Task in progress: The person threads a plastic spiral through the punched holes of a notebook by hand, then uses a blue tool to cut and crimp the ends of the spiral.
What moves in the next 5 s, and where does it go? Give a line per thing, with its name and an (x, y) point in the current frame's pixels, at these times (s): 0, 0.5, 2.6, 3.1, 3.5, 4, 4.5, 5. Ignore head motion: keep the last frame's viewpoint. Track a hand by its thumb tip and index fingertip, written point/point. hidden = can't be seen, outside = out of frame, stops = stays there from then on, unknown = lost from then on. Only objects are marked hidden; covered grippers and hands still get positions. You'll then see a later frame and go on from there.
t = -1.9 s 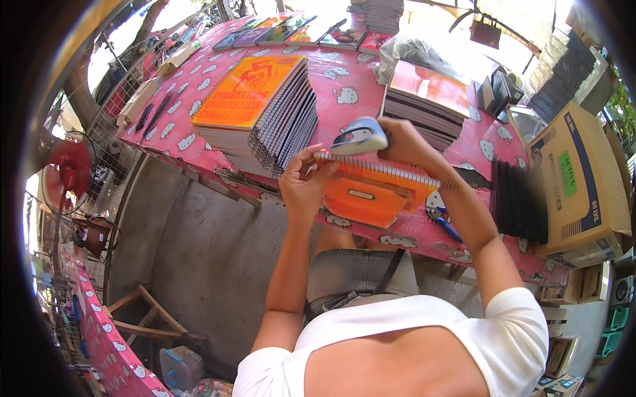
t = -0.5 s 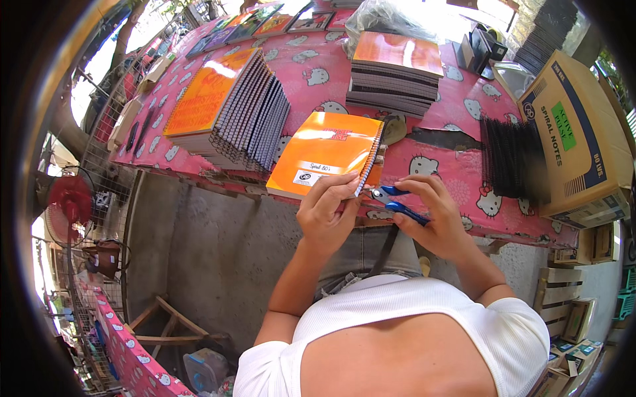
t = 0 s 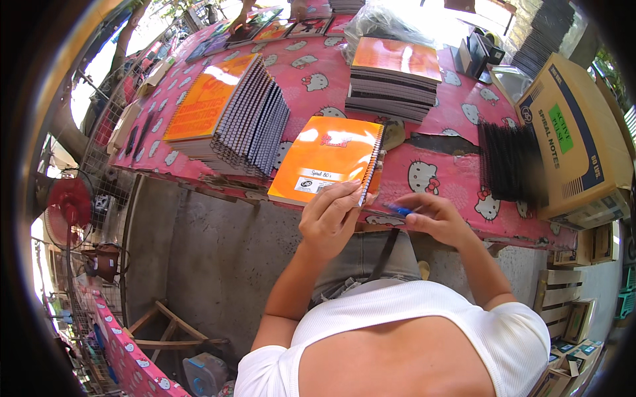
orange spiral notebook: (327, 161) (206, 99) stops
orange notebook: (396, 59) (319, 80) (337, 157) (348, 156) (339, 162) (339, 162) (337, 162) (342, 164)
blue-handled cutting pliers: (397, 209) (429, 194) stops
blue and gray rubber slipper: (392, 136) (392, 136) (392, 136) (392, 136) (392, 136) (392, 136) (392, 136) (373, 133)
black plastic spiral coil: hidden hidden hidden (484, 159) (439, 160) (430, 161) (433, 161) (437, 161)
left hand: (361, 197)/(360, 191) (220, 163)/(188, 150) (300, 162)/(273, 145) (366, 151)/(347, 114) (388, 159)/(383, 147) (386, 158)/(380, 144) (383, 162)/(379, 149) (377, 161)/(360, 144)
right hand: (411, 217)/(402, 211) (349, 40)/(341, 22) (377, 188)/(388, 155) (482, 124)/(486, 123) (414, 158)/(412, 142) (405, 156)/(402, 149) (404, 158)/(403, 148) (387, 145)/(383, 125)

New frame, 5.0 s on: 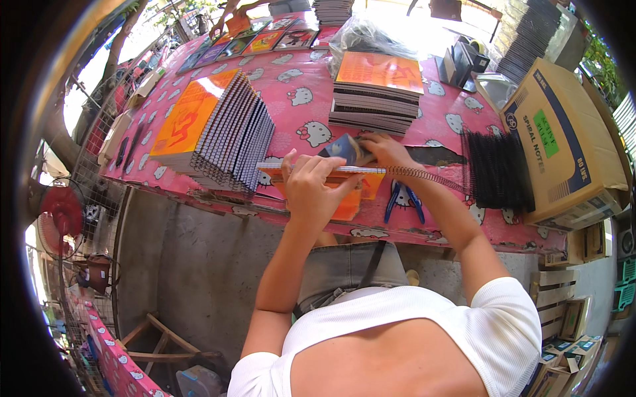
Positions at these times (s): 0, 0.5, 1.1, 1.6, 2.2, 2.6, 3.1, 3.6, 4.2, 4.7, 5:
orange notebook: (322, 182) (321, 179) (325, 182) (327, 179) (274, 145) (303, 175) (307, 174) (184, 100) (190, 115) stops
orange notebook: (380, 72) (380, 72) (380, 72) (380, 72) (380, 72) (380, 72) (380, 72) (380, 72) (409, 66) (314, 173) (316, 177)
blue-handled cutting pliers: (402, 199) (402, 199) (402, 199) (402, 199) (407, 196) (377, 221) (376, 231) (413, 202) stops
blue and gray rubber slipper: (353, 149) (426, 125) (352, 119) (319, 126) (328, 144) stops
black plastic spiral coil: (415, 175) (400, 166) (371, 164) (338, 162) (289, 142) (346, 174) (350, 173) (219, 101) (212, 114) stops
left hand: (356, 177)/(339, 161) (355, 174)/(336, 164) (313, 169)/(287, 160) (280, 170)/(260, 155) (274, 194)/(257, 199) (341, 204)/(334, 202) (338, 207)/(338, 201) (127, 127)/(131, 142) (150, 131)/(132, 140) (286, 155)/(264, 122) (359, 181)/(357, 145)
right hand: (368, 159)/(363, 140) (391, 154)/(383, 131) (359, 147)/(339, 124) (320, 148)/(302, 128) (400, 208)/(411, 184) (380, 233)/(379, 204) (376, 217)/(365, 218) (410, 123)/(417, 116) (428, 80)/(440, 76) (358, 185)/(352, 173) (438, 145)/(445, 142)

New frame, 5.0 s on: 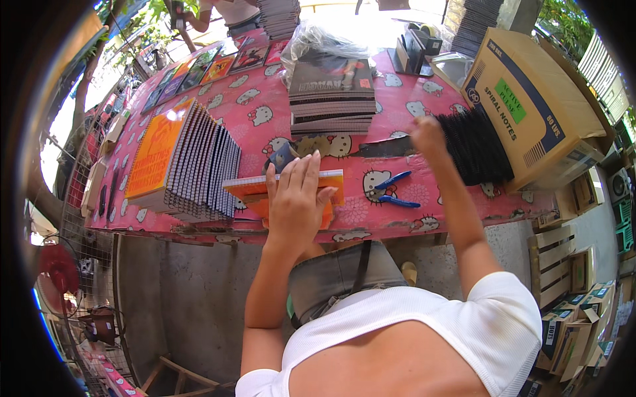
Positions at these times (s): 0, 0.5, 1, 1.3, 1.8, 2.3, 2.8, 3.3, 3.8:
orange notebook: (284, 192) (282, 192) (279, 195) (278, 196) (278, 203) (276, 197) (275, 197) stops
black plastic spiral coil: hidden (389, 172) (384, 171) (383, 171) (382, 181) (374, 171) (374, 171) (368, 172) (359, 175)
left hand: (328, 187)/(319, 152) (327, 175)/(320, 168) (329, 178)/(320, 169) (328, 180)/(322, 172) (328, 210)/(326, 196) (324, 184)/(316, 167) (325, 182)/(320, 171) (323, 183)/(309, 178) (323, 184)/(307, 178)
right hand: (404, 135)/(412, 130) (359, 174)/(351, 159) (350, 175)/(347, 168) (346, 174)/(346, 167) (351, 194)/(343, 184) (351, 173)/(348, 163) (343, 180)/(344, 170) (346, 174)/(341, 167) (334, 175)/(330, 165)

